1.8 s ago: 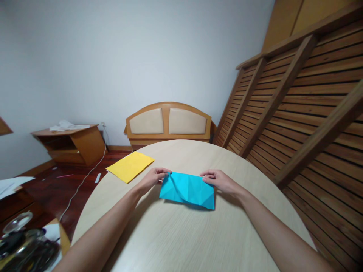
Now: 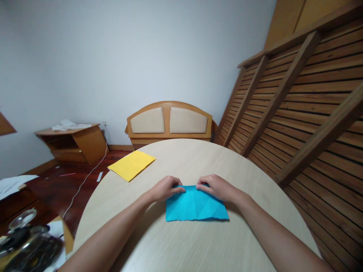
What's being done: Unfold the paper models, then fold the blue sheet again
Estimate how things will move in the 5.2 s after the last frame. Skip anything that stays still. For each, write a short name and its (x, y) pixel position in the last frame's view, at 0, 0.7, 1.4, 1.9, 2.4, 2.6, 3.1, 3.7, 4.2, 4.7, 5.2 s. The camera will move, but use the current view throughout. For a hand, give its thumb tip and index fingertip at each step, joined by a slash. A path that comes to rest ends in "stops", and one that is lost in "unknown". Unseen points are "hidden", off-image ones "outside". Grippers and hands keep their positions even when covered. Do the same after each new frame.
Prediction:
blue paper sheet: (196, 204) (185, 176) (185, 187) (188, 178) (187, 189) (187, 189) (196, 204) (192, 196) (193, 199) (189, 186) (189, 185)
left hand: (186, 190)/(182, 193) (174, 172)/(169, 175) (181, 175)/(175, 179) (180, 173)/(177, 174) (177, 173)/(178, 176) (181, 173)/(179, 177) (192, 183)/(187, 187) (184, 180)/(182, 184) (187, 183)/(183, 185) (185, 179)/(179, 182) (179, 180)/(178, 172)
right hand: (196, 187)/(198, 191) (200, 169)/(199, 169) (200, 165)/(200, 163) (194, 175)/(194, 171) (196, 177)/(193, 177) (196, 176)/(192, 177) (187, 183)/(187, 185) (194, 178)/(192, 178) (190, 183)/(190, 184) (193, 177)/(193, 172) (190, 183)/(191, 177)

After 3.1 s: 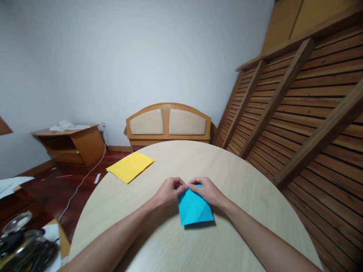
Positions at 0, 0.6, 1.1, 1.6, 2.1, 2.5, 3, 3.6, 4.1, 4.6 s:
blue paper sheet: (195, 207) (191, 199) (192, 202) (188, 189) (188, 187) (192, 191) (187, 190) (188, 189) (188, 189) (189, 192)
left hand: (190, 186)/(185, 189) (183, 182)/(180, 186) (186, 186)/(182, 187) (184, 182)/(177, 184) (178, 183)/(177, 175) (188, 199)/(190, 188) (181, 194)/(182, 182) (184, 202)/(185, 186) (183, 192)/(181, 195) (180, 191)/(176, 195)
right hand: (186, 185)/(186, 188) (193, 181)/(191, 180) (189, 185)/(188, 187) (191, 179)/(192, 174) (189, 186)/(190, 179) (193, 185)/(190, 175) (190, 192)/(189, 180) (189, 200)/(185, 183) (193, 200)/(189, 188) (194, 191)/(190, 190)

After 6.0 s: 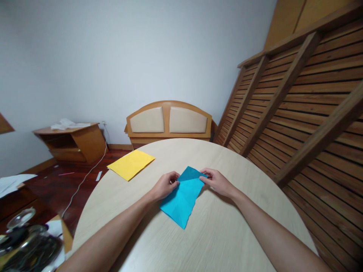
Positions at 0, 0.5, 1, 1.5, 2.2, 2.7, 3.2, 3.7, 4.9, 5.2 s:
blue paper sheet: (184, 196) (183, 200) (184, 202) (182, 209) (186, 212) (186, 197) (187, 192) (188, 184) stops
left hand: (179, 183)/(181, 182) (179, 184)/(182, 184) (184, 183)/(184, 184) (186, 185)/(187, 186) (188, 189)/(185, 193) (181, 180)/(182, 179) (178, 184)/(180, 184) (180, 187)/(181, 187) (185, 192)/(183, 178) (184, 192)/(183, 178)
right hand: (198, 178)/(197, 178) (204, 181)/(196, 180) (202, 181)/(195, 180) (194, 184)/(190, 182) (198, 184)/(201, 189) (199, 175)/(198, 176) (189, 222)/(180, 191) (199, 200)/(190, 190) (196, 196)/(191, 184) (197, 198)/(191, 186)

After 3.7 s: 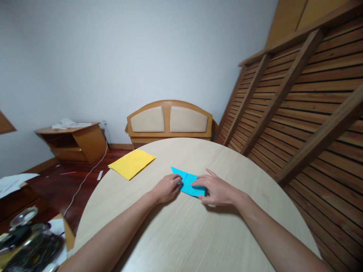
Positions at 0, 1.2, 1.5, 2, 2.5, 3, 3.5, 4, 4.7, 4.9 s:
left hand: (181, 186)/(182, 186) (185, 191)/(184, 177) (185, 191)/(184, 178) (184, 192)/(184, 179) (184, 194)/(191, 188) (184, 197)/(190, 187) (185, 195)/(191, 186) (186, 196)/(191, 186) (189, 198)/(189, 181) (189, 200)/(190, 183)
right hand: (200, 199)/(191, 189) (196, 195)/(192, 184) (198, 197)/(192, 185) (200, 190)/(193, 188) (198, 192)/(195, 188) (198, 182)/(201, 186) (196, 181)/(195, 178) (191, 189)/(190, 178) (193, 183)/(192, 172) (195, 188)/(193, 182)

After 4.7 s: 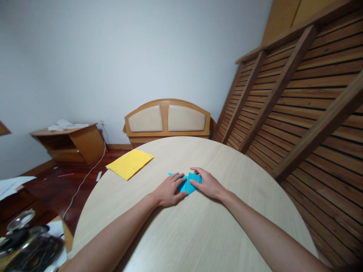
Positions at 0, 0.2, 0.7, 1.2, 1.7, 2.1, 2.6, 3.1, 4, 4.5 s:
blue paper sheet: (189, 183) (189, 183) (190, 183) (186, 179) (184, 177) (185, 177) (186, 178) (187, 179) (188, 178) (189, 176)
left hand: (187, 195)/(187, 179) (187, 197)/(188, 181) (187, 197)/(190, 185) (185, 190)/(193, 186) (183, 184)/(189, 182) (186, 189)/(191, 188) (180, 187)/(187, 184) (183, 189)/(185, 188) (183, 183)/(183, 182) (185, 186)/(189, 183)
right hand: (191, 180)/(190, 169) (193, 185)/(191, 180) (197, 182)/(199, 183) (193, 189)/(187, 188) (189, 186)/(187, 186) (191, 187)/(191, 188) (200, 183)/(199, 184) (199, 188)/(197, 187) (197, 176)/(195, 179) (197, 175)/(195, 173)

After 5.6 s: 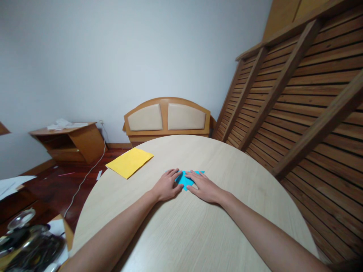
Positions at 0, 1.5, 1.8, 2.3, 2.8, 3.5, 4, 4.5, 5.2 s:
blue paper sheet: (186, 180) (186, 181) (189, 182) (190, 181) (187, 181) (187, 178) (187, 182) (187, 172) (188, 174)
left hand: (183, 185)/(182, 172) (182, 178)/(182, 168) (185, 183)/(186, 180) (188, 190)/(188, 177) (189, 190)/(188, 175) (185, 187)/(182, 169) (177, 185)/(178, 166) (173, 168)/(171, 171) (173, 173)/(174, 167)
right hand: (186, 187)/(183, 177) (188, 188)/(184, 176) (190, 188)/(187, 175) (193, 182)/(194, 171) (190, 188)/(186, 175) (189, 184)/(190, 165) (198, 183)/(192, 170) (199, 176)/(204, 174) (198, 170)/(201, 168)

